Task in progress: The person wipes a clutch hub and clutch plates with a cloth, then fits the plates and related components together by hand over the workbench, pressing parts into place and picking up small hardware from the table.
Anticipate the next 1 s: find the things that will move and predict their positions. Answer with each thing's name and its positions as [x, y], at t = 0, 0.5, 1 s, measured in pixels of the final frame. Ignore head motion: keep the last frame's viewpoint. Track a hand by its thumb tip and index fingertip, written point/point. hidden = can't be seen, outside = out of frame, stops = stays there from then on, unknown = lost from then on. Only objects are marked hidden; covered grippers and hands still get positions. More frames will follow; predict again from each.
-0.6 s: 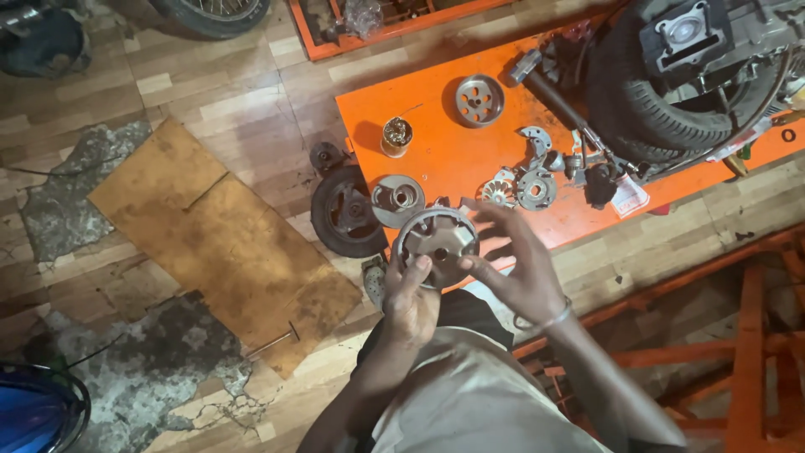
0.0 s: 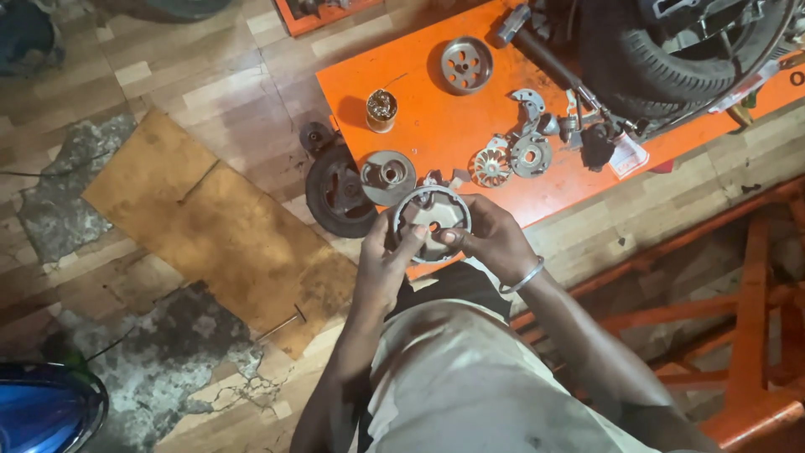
round metal clutch hub assembly: [431, 225] [423, 231] [414, 270]
left hand: [420, 229]/[414, 205] [413, 235]/[409, 216] [403, 287]/[403, 244]
right hand: [445, 235]/[444, 206] [432, 236]/[433, 212] [417, 254]/[409, 259]

